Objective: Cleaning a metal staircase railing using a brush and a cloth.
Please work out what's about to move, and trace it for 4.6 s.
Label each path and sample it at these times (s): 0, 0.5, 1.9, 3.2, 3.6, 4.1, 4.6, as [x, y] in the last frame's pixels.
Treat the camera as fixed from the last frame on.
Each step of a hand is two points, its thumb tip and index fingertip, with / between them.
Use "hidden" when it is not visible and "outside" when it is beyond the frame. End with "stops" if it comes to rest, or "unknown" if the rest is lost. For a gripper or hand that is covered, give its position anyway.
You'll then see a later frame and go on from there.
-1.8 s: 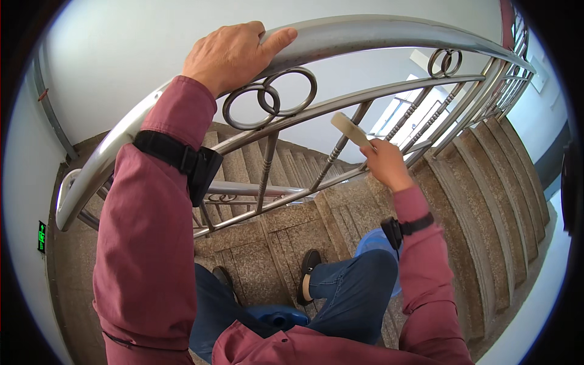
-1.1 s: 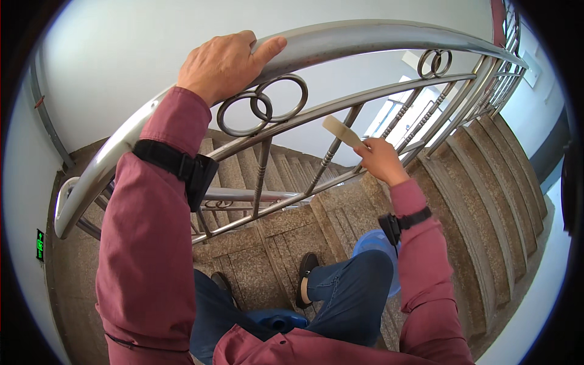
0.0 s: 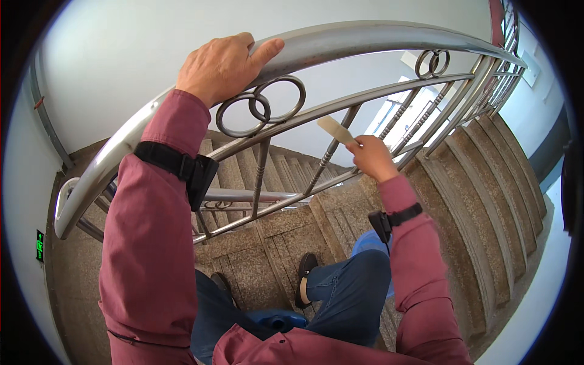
beige scrub brush: [341, 134] [352, 144] [341, 154] [340, 143] [334, 154] [344, 147] [345, 145]
left hand: [279, 45]/[243, 57] [276, 44]/[240, 57] [273, 45]/[243, 55] [262, 38]/[234, 55] stops
right hand: [349, 144]/[355, 148] [362, 155]/[367, 159] [345, 150]/[335, 156] [337, 141]/[331, 148] [334, 149]/[327, 157] [342, 141]/[338, 149] [343, 142]/[337, 149]

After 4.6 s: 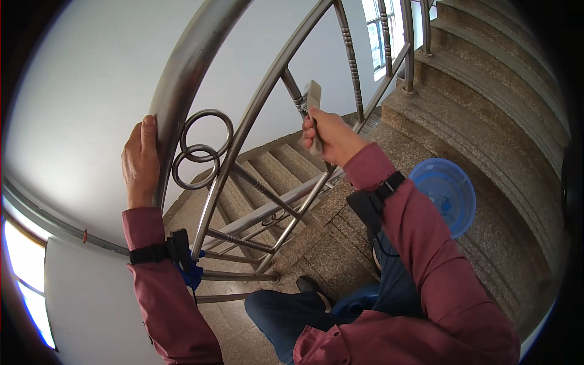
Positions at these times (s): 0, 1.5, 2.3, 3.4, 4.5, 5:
beige scrub brush: [313, 111] [320, 114] [318, 108] [312, 105] [348, 108] [311, 129]
right hand: [309, 110]/[308, 122] [342, 125]/[341, 118] [341, 106]/[352, 108] [334, 101]/[345, 103] [362, 118]/[365, 130] [315, 134]/[312, 148]

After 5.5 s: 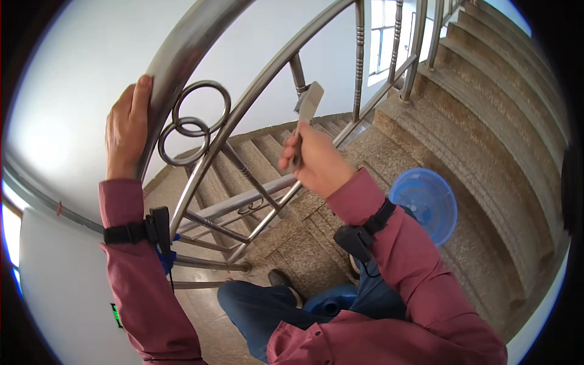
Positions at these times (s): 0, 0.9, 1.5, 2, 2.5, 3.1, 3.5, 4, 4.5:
beige scrub brush: [305, 115] [302, 107] [318, 100] [318, 111] [312, 109] [311, 104] [312, 98] [333, 99] [326, 99]
right hand: [303, 120]/[296, 134] [293, 114]/[284, 125] [326, 123]/[323, 138] [335, 121]/[343, 131] [330, 115]/[341, 122] [330, 106]/[342, 110] [332, 99]/[344, 104] [355, 100]/[366, 104] [347, 101]/[359, 105]

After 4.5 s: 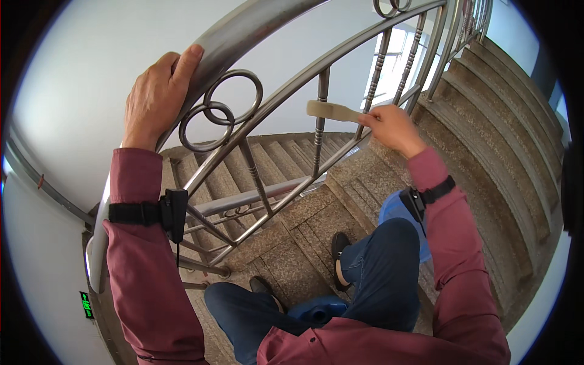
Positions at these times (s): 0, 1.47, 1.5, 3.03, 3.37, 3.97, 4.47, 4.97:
beige scrub brush: [340, 113] [327, 138] [328, 137] [319, 132] [334, 115] [333, 119] [319, 153] [326, 144]
right hand: [360, 118]/[369, 124] [329, 145]/[324, 155] [329, 146]/[324, 155] [313, 139]/[307, 148] [328, 120]/[324, 129] [327, 124]/[324, 133] [312, 162]/[309, 171] [318, 151]/[317, 159]

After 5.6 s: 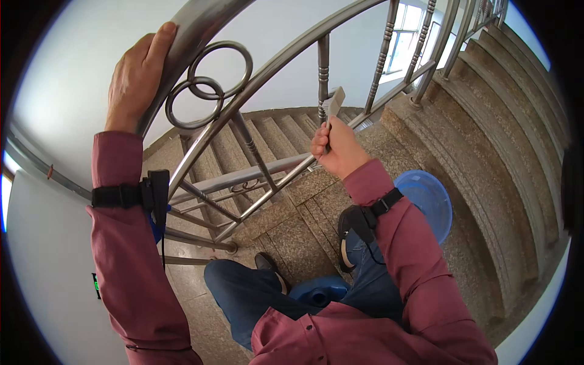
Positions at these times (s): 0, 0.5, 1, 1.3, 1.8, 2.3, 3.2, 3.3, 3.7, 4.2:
beige scrub brush: [332, 113] [332, 111] [322, 121] [331, 114] [333, 110] [338, 118] [316, 114] [321, 118] [339, 113] [330, 109]
left hand: [168, 24]/[166, 45] [167, 21]/[158, 54] [165, 20]/[156, 54] [170, 19]/[163, 54] [167, 20]/[159, 56] [166, 22]/[161, 52] [168, 21]/[163, 53] [169, 22]/[163, 54] [166, 23]/[159, 54] [167, 25]/[165, 49]
right hand: [324, 122]/[325, 129] [326, 116]/[326, 124] [320, 125]/[317, 134] [327, 117]/[326, 125] [331, 112]/[328, 120] [342, 124]/[337, 135] [338, 126]/[348, 133] [340, 126]/[351, 131] [358, 118]/[365, 122] [351, 113]/[359, 118]

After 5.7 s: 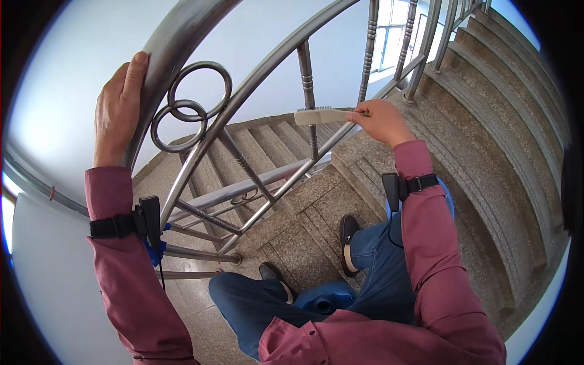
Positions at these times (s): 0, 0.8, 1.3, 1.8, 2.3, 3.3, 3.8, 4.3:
beige scrub brush: [328, 116] [318, 118] [320, 119] [308, 118] [346, 109] [304, 141] [322, 120] [314, 128]
right hand: [347, 116]/[357, 119] [336, 121]/[346, 127] [335, 121]/[346, 127] [323, 119]/[335, 124] [367, 112]/[372, 125] [303, 141]/[290, 154] [319, 121]/[312, 133] [312, 130]/[304, 144]

